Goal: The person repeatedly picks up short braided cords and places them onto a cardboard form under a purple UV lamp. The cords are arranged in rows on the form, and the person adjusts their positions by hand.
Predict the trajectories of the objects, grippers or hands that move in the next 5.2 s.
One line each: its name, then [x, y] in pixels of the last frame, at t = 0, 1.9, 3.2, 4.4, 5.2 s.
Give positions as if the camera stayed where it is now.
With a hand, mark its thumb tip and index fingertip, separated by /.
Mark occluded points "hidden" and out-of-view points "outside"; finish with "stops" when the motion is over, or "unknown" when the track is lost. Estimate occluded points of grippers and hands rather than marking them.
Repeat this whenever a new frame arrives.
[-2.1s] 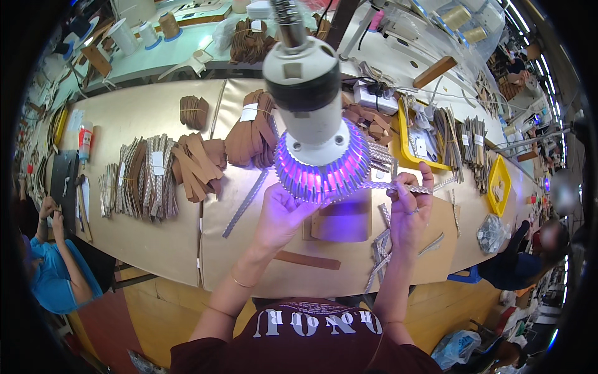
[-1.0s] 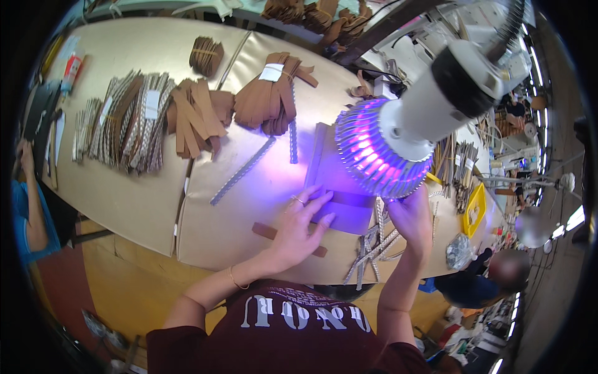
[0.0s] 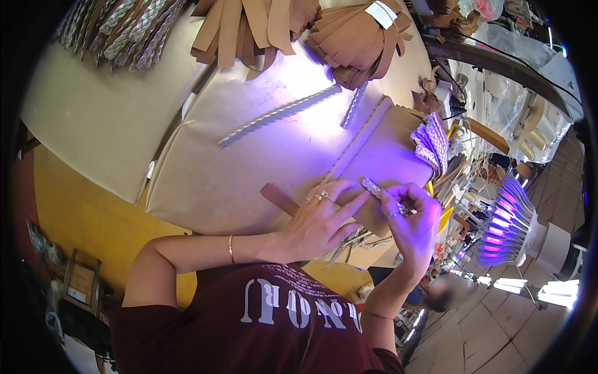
silver braided cord: [387, 197] [380, 201] [390, 206] [374, 199] [363, 191]
left hand: [354, 226]/[367, 192] [346, 229]/[359, 192] [353, 234]/[368, 196] [349, 238]/[383, 203] [341, 232]/[378, 200]
right hand: [385, 195]/[390, 194] [400, 211]/[404, 210] [400, 215]/[413, 206] [388, 206]/[374, 209] [372, 191]/[358, 195]

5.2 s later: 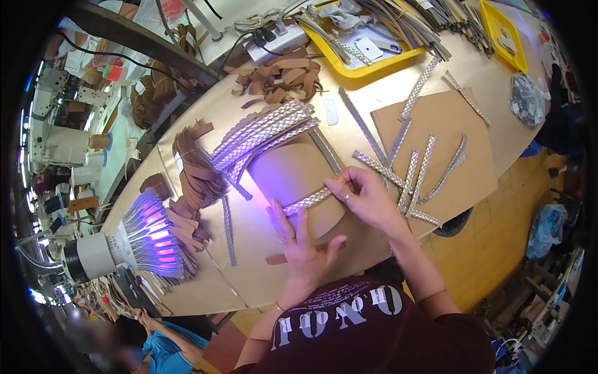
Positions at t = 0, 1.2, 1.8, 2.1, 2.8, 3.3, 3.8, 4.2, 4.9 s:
silver braided cord: [307, 201] [292, 158] [291, 160] [262, 128] hidden hidden hidden hidden hidden
brown leather strip: hidden hidden hidden hidden hidden hidden [282, 278] [324, 250] [288, 232]
brown leather strip stack: [283, 258] [283, 258] [283, 258] [283, 258] [291, 250] [321, 238] [319, 263] [355, 233] [355, 233]
left hand: [347, 235]/[301, 205] [327, 215]/[288, 181] [250, 189]/[265, 186] [225, 176]/[237, 175] [277, 259]/[271, 253] [282, 260]/[279, 260] [285, 293]/[280, 293] [276, 258]/[267, 262] [255, 239]/[243, 239]
right hand: [327, 182]/[337, 190] [338, 119]/[333, 122] [340, 133]/[336, 129] [313, 99]/[314, 92] [299, 262]/[298, 252] [294, 262]/[285, 246] [313, 275]/[299, 260] [362, 252]/[370, 233] [333, 211]/[335, 207]

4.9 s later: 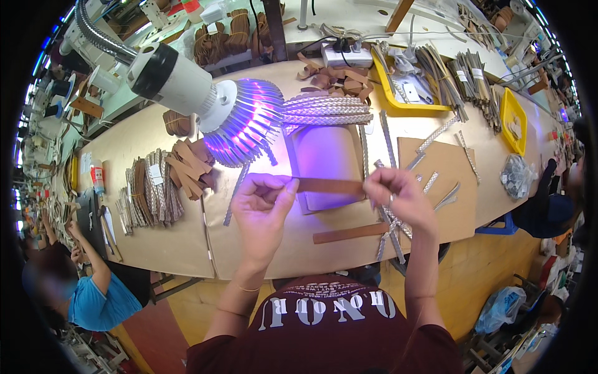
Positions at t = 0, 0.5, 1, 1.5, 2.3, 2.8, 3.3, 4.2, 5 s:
brown leather strip: [330, 186] [328, 154] stops
brown leather strip: hidden hidden hidden hidden hidden [311, 233] [400, 234] [336, 194] [333, 175]
brown leather strip: hidden hidden hidden hidden hidden [307, 235] [313, 233] [308, 239] [292, 233]
brown leather strip stack: [350, 233] [350, 233] [350, 233] [300, 233] [306, 238] [301, 220] stops
left hand: [293, 185]/[281, 182] [288, 161]/[284, 162] [285, 215]/[284, 210] [283, 228]/[289, 222] [291, 235]/[294, 230] [300, 238]/[304, 236] [274, 230]/[276, 226] [297, 192]/[303, 191] [268, 218]/[266, 210]
right hand: [362, 189]/[361, 189] [364, 145]/[369, 139] [330, 236]/[335, 227] [300, 227]/[303, 225] [305, 230]/[305, 221] [315, 237]/[316, 227] [440, 215]/[431, 208] [374, 193]/[368, 180] [314, 242]/[318, 232]

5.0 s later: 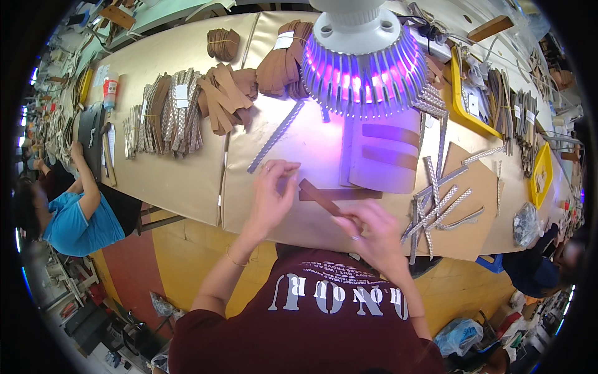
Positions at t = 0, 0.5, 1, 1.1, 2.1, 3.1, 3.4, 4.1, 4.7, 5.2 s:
silver braided cord: [450, 207] [450, 207] [450, 207] [450, 207] [438, 208] [448, 213] [455, 181] [362, 127] [391, 128] [396, 129]
brown leather strip: [327, 203] [321, 210] [375, 210] [388, 190] [387, 177] stops
left hand: [298, 176]/[298, 167] [303, 200]/[299, 194] [357, 199]/[360, 192] [357, 181]/[356, 176] [313, 160]/[313, 150] [407, 248]/[415, 222] [412, 239]/[432, 197] [336, 122]/[349, 125] [345, 125]/[356, 118] [348, 125]/[354, 122]
right hand: [345, 219]/[352, 210] [329, 215]/[339, 210] [389, 219]/[393, 208] [411, 196]/[416, 186] [454, 195]/[452, 201] [488, 182]/[480, 193] [490, 162]/[489, 167] [413, 169]/[425, 128] [447, 152]/[455, 134] [452, 156]/[462, 136]

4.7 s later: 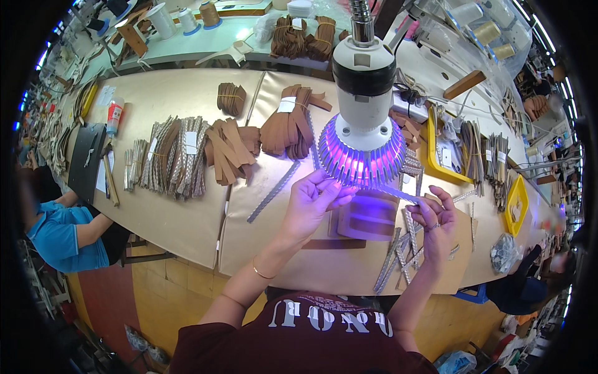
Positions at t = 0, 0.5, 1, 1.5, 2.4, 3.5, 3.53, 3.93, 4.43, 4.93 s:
silver braided cord: [374, 186] [379, 187] [383, 189] [399, 184] [403, 223] [383, 197] [382, 196] [370, 192] stops
left hand: [337, 185]/[346, 179] [340, 185]/[344, 182] [344, 186]/[346, 173] [327, 177]/[325, 155] [382, 246]/[382, 232] [365, 202]/[358, 190] [365, 202]/[358, 190] [351, 195]/[344, 177] stops
right hand: [421, 203]/[429, 187] [425, 205]/[435, 188] [427, 211]/[441, 191] [415, 200]/[434, 169] [433, 218]/[433, 196] [390, 197]/[395, 178] [389, 196]/[393, 177] [381, 192]/[381, 177] [371, 195]/[378, 182] [367, 191]/[376, 189]

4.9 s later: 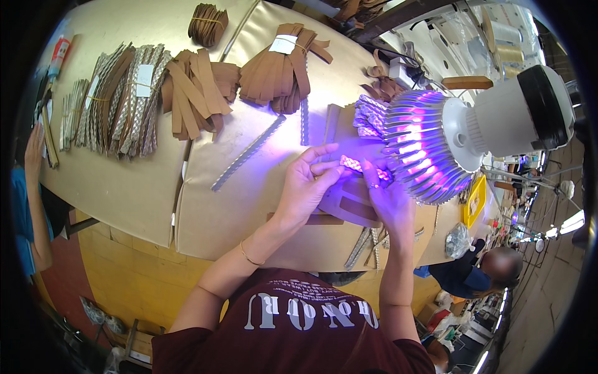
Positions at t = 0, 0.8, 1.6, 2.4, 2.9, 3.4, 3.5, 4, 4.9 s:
left hand: [340, 168]/[335, 146] [331, 162]/[326, 140] [335, 164]/[328, 137] [335, 164]/[329, 139] [336, 162]/[330, 139] [338, 159]/[328, 139] [340, 160]/[329, 140] [341, 178]/[347, 160] [326, 179]/[330, 163]
right hand: [363, 168]/[371, 166] [356, 165]/[370, 165] [371, 158]/[374, 159] [363, 164]/[371, 166] [362, 163]/[372, 163] [353, 166]/[372, 151] [353, 166]/[374, 149] [353, 168]/[370, 148] [393, 196]/[402, 189]

